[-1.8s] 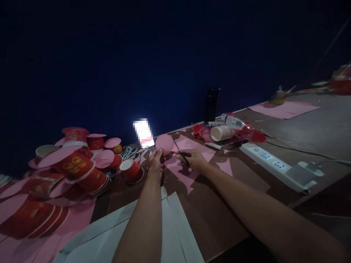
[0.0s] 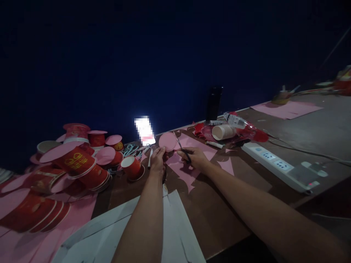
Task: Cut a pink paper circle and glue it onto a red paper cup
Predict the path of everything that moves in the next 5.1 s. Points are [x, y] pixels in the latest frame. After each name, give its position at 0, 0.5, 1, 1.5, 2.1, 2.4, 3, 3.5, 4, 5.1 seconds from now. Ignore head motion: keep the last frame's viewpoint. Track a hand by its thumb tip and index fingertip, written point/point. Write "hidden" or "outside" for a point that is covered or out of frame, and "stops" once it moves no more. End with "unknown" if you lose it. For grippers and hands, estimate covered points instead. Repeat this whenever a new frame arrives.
pink paper circle: [168, 142] [168, 142] [168, 142] [167, 148] [167, 155] [167, 155] [166, 150] [155, 150] [156, 146] [161, 150]
right hand: [178, 153]/[176, 152] [178, 151]/[177, 152] [178, 151]/[177, 153] [179, 152]/[177, 154] [177, 152]/[176, 152] [177, 151]/[176, 151] [181, 151]/[178, 151] [178, 154]/[177, 154] [178, 155]/[179, 155] [175, 160]/[173, 158]

